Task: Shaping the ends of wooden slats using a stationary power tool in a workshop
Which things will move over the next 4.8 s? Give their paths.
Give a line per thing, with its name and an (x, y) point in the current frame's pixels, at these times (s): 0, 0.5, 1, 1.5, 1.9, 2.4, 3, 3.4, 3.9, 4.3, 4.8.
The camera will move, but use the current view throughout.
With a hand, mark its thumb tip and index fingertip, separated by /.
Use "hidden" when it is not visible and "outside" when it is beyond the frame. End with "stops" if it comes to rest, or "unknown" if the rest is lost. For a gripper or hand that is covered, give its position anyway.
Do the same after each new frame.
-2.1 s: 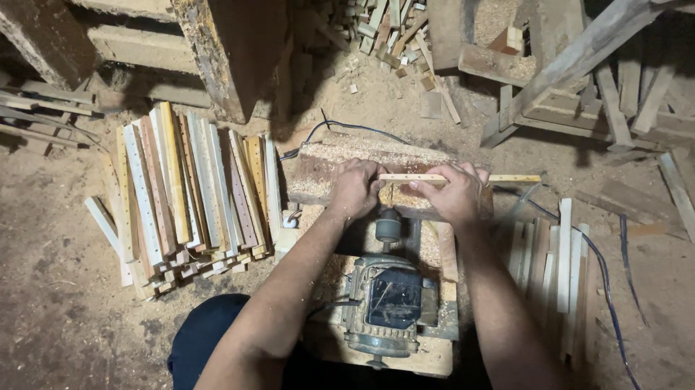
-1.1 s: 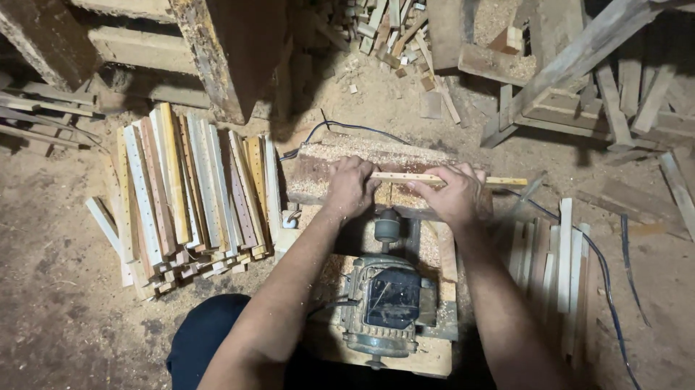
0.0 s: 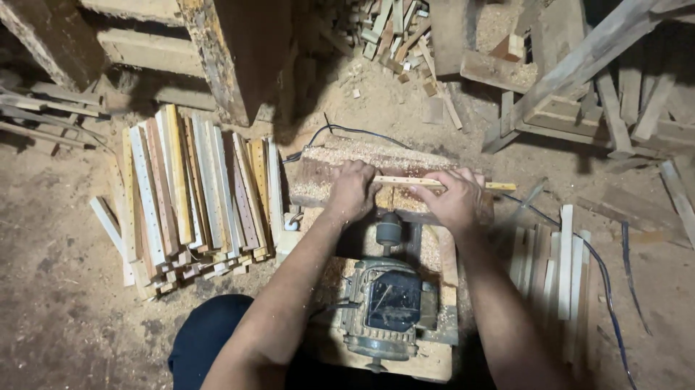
yellow wooden slat: (435, 182) (434, 183) (423, 183) (422, 182) (409, 178) (406, 180) (398, 180) (395, 180) (393, 181) (383, 177) (381, 179)

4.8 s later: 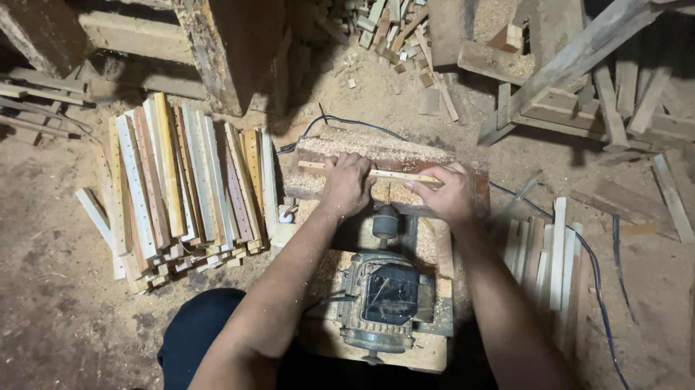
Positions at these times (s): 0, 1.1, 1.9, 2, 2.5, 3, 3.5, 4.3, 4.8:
yellow wooden slat: (378, 172) (364, 171) (350, 170) (350, 169) (339, 166) (338, 167) (325, 166) (326, 164) (245, 139)
left hand: (374, 181)/(369, 174) (373, 180)/(367, 173) (374, 180)/(369, 173) (373, 179)/(367, 172) (374, 178)/(369, 171) (373, 177)/(368, 172) (375, 176)/(370, 171) (356, 173)/(347, 161) (230, 151)/(233, 141)
right hand: (410, 185)/(419, 178) (408, 185)/(416, 175) (403, 185)/(409, 177) (405, 185)/(412, 176) (401, 182)/(405, 173) (405, 184)/(410, 173) (401, 181)/(403, 172) (398, 177)/(400, 168) (289, 190)/(281, 175)

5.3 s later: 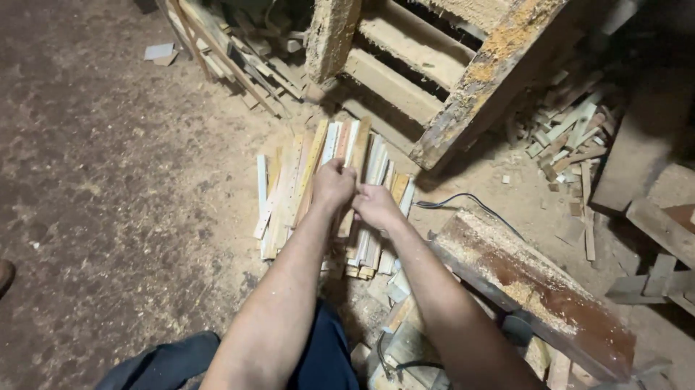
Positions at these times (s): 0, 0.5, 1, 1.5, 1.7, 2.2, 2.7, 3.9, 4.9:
yellow wooden slat: (354, 177) (338, 176) stops
pink wooden slat: hidden hidden hidden outside outside outside (612, 322) (615, 329) (604, 319)
left hand: (351, 169)/(344, 161) (422, 201)/(420, 189) (656, 372)/(653, 357) outside outside outside (546, 274)/(543, 284) (528, 282)/(528, 273) (528, 281)/(528, 272)
right hand: (352, 202)/(347, 199) (451, 238)/(447, 219) outside outside outside outside (571, 314)/(582, 294) (563, 303)/(575, 295) (573, 311)/(587, 303)

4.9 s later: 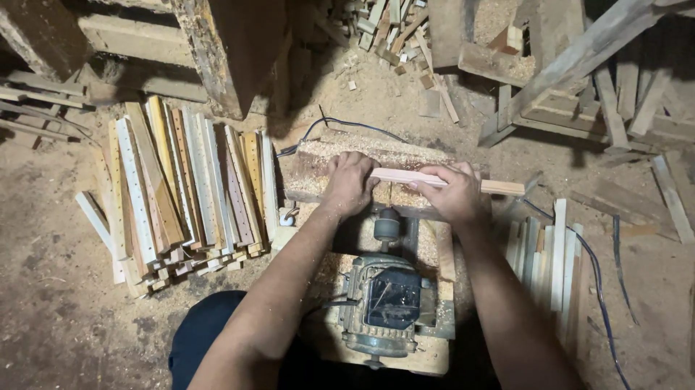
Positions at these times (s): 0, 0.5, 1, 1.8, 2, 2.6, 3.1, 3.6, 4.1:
pink wooden slat: (445, 180) (444, 183) (433, 180) (423, 176) (419, 178) (417, 180) (410, 177) (407, 178) (395, 175)

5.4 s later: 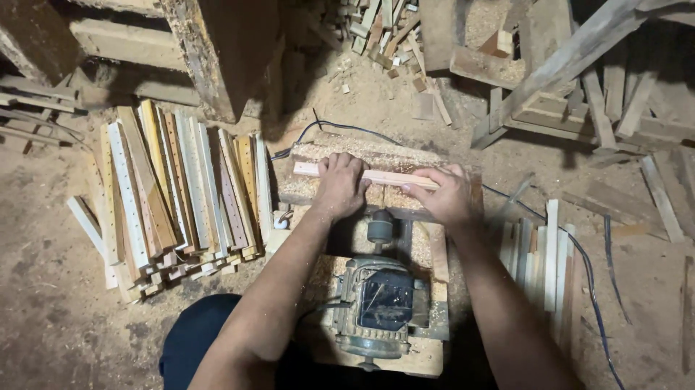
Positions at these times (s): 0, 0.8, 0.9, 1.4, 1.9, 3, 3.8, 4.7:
pink wooden slat: (374, 177) (361, 176) (359, 177) (353, 175) (345, 175) (330, 175) (320, 173) (315, 175)
left hand: (368, 183)/(363, 174) (370, 186)/(365, 175) (369, 186)/(364, 175) (365, 184)/(358, 175) (371, 184)/(365, 174) (369, 186)/(365, 176) (371, 185)/(367, 175) (302, 182)/(301, 174)
right hand: (408, 191)/(416, 177) (403, 190)/(410, 177) (400, 190)/(406, 178) (404, 188)/(414, 169) (398, 188)/(405, 175) (398, 191)/(404, 179) (394, 187)/(396, 174) (380, 182)/(389, 163)

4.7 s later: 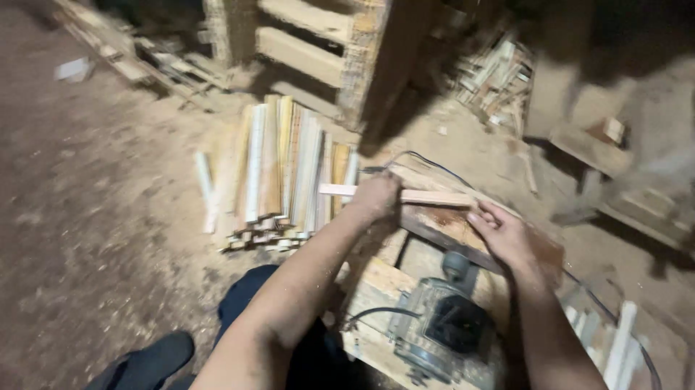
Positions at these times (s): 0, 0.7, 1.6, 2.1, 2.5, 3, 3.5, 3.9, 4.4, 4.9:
pink wooden slat: (396, 195) (308, 147) (343, 183) stops
white wooden slat: hidden hidden hidden (542, 375) (542, 375) (556, 366) (629, 299) (534, 246) stops
left hand: (399, 195)/(397, 188) (304, 151)/(298, 154) (473, 207)/(470, 199) (591, 348)/(583, 335) (572, 375)/(557, 352) (563, 371)/(552, 356) (586, 294)/(572, 287) (476, 213)/(474, 217) (455, 218)/(456, 203) (458, 219)/(459, 209)
right hand: (468, 216)/(480, 203) (307, 184)/(303, 179) (500, 244)/(507, 223) (589, 370)/(590, 367) (581, 385)/outside (574, 377)/(566, 379) (624, 304)/(618, 306) (517, 250)/(540, 226) (491, 233)/(501, 220) (495, 233)/(507, 224)

